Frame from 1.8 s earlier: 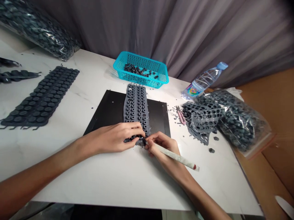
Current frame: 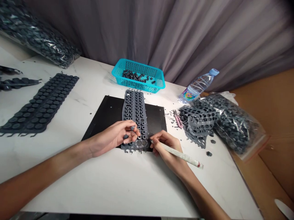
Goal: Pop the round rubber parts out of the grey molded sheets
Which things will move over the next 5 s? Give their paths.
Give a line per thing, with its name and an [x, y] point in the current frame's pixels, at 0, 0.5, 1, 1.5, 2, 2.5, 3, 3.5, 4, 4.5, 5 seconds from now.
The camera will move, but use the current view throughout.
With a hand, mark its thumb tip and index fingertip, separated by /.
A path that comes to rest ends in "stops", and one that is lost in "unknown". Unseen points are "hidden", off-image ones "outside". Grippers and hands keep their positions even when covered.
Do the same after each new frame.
left hand: [135, 124]/[136, 131] [143, 127]/[136, 132] [144, 138]/[145, 138] [143, 139]/[146, 138] [142, 139]/[146, 139] [144, 140]/[146, 139] [145, 134]/[145, 139] [145, 135]/[146, 137] [144, 138]/[146, 137] stops
right hand: [153, 140]/[153, 143] [152, 140]/[151, 142] [152, 140]/[151, 143] [152, 140]/[151, 143] [151, 141]/[150, 143] [151, 141]/[151, 145] [152, 141]/[151, 143] [152, 147]/[151, 146] [153, 141]/[153, 144] [154, 143]/[156, 147] [155, 142]/[156, 145]

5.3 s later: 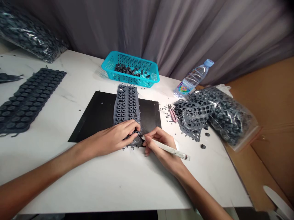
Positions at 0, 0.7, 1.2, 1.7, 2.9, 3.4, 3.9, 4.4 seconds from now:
white pen-shaped craft knife: [165, 147] [165, 148] [165, 148] [165, 148] [166, 150] [165, 150] [162, 155] [170, 149]
left hand: [137, 134]/[139, 133] [138, 134]/[138, 134] [138, 133]/[137, 134] [135, 134]/[138, 134] [135, 135]/[140, 135] [135, 136]/[141, 134] [135, 133]/[137, 135] [126, 111]/[125, 116]
right hand: [147, 137]/[148, 139] [145, 137]/[146, 140] [145, 138]/[146, 140] [145, 138]/[145, 141] [146, 137]/[147, 141] [145, 138]/[147, 142] [144, 143]/[146, 147] [151, 134]/[150, 139]

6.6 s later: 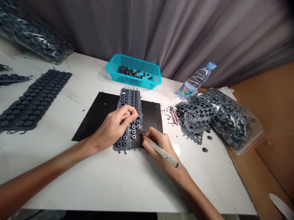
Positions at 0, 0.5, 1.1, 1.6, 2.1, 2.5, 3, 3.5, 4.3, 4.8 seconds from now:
white pen-shaped craft knife: [160, 150] [168, 146] [164, 152] [167, 150] [178, 144] [176, 144] [176, 144] [172, 147] [162, 151] [165, 146]
grey molded rubber sheet: [130, 120] [130, 120] [130, 120] [130, 120] [130, 120] [130, 120] [130, 120] [130, 120] [129, 117] [130, 107]
handful of round rubber parts: hidden [125, 121] [123, 127] [125, 129] [125, 131] [126, 129] [127, 130] [118, 67] hidden hidden
left hand: [136, 120]/[136, 121] [128, 116]/[130, 117] [131, 117]/[135, 126] [129, 113]/[141, 125] [131, 120]/[140, 122] [128, 118]/[143, 123] [131, 115]/[144, 129] [127, 65]/[128, 73] [134, 124]/[138, 110] [134, 111]/[137, 100]
right hand: [145, 139]/[147, 143] [149, 132]/[150, 136] [142, 140]/[144, 145] [146, 137]/[147, 142] [156, 128]/[157, 133] [156, 128]/[157, 134] [155, 129]/[156, 135] [151, 131]/[152, 137] [142, 140]/[143, 144] [147, 131]/[147, 135]

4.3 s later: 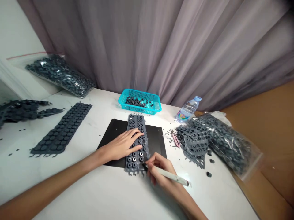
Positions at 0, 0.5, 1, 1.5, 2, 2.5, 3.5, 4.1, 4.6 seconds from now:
white pen-shaped craft knife: [167, 174] [169, 169] [164, 155] [162, 157] [161, 158] stops
grey molded rubber sheet: [137, 142] [137, 132] [136, 132] [135, 133] stops
left hand: [141, 147]/[144, 134] [140, 136]/[143, 126] [140, 149]/[143, 146] [138, 149]/[143, 147] stops
right hand: [148, 163]/[149, 167] [152, 154]/[152, 158] [148, 147]/[149, 148] [146, 150]/[146, 151] [146, 149]/[146, 151] [146, 151]/[146, 152] [147, 150]/[146, 151] [146, 153]/[146, 152] [146, 152]/[145, 153]

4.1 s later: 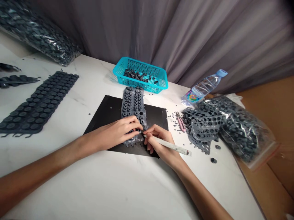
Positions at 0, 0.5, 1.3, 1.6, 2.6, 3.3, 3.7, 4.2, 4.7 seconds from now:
white pen-shaped craft knife: [167, 144] [166, 145] [174, 143] [176, 143] [174, 142] [173, 144] [171, 142] stops
round rubber part: hidden hidden [139, 125] [141, 129] [146, 134] [145, 132] [145, 103] hidden hidden
left hand: [138, 132]/[143, 131] [139, 132]/[144, 131] [140, 126]/[142, 126] [141, 129]/[145, 126] [143, 134]/[149, 130] [144, 131]/[150, 129] [143, 102]/[147, 100] [141, 85]/[145, 85] [139, 130]/[143, 129]
right hand: [147, 136]/[146, 136] [146, 136]/[145, 137] [153, 129]/[152, 132] [155, 128]/[154, 131] [155, 128]/[154, 130] [156, 129]/[154, 130] [156, 129]/[154, 131] [156, 128]/[154, 130] [154, 132]/[154, 132]

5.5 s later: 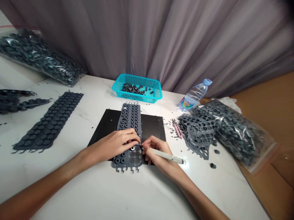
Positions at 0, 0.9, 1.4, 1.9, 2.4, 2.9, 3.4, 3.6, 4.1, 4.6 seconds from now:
white pen-shaped craft knife: [164, 155] [163, 156] [163, 156] [164, 156] [159, 164] [168, 152] [166, 154] stops
left hand: [137, 142]/[141, 144] [137, 143]/[141, 144] [136, 143]/[141, 144] [136, 142]/[140, 144] [135, 137]/[139, 139] [135, 131]/[139, 130] [136, 132]/[142, 136] [136, 134]/[142, 137] [135, 125]/[141, 126] [139, 87]/[141, 85]
right hand: [146, 147]/[144, 148] [144, 147]/[144, 148] [144, 146]/[144, 148] [145, 148]/[145, 149] [143, 150]/[146, 153] [149, 141]/[149, 142] [146, 146]/[146, 146] [146, 145]/[147, 147] [147, 145]/[147, 146] [147, 145]/[147, 144]

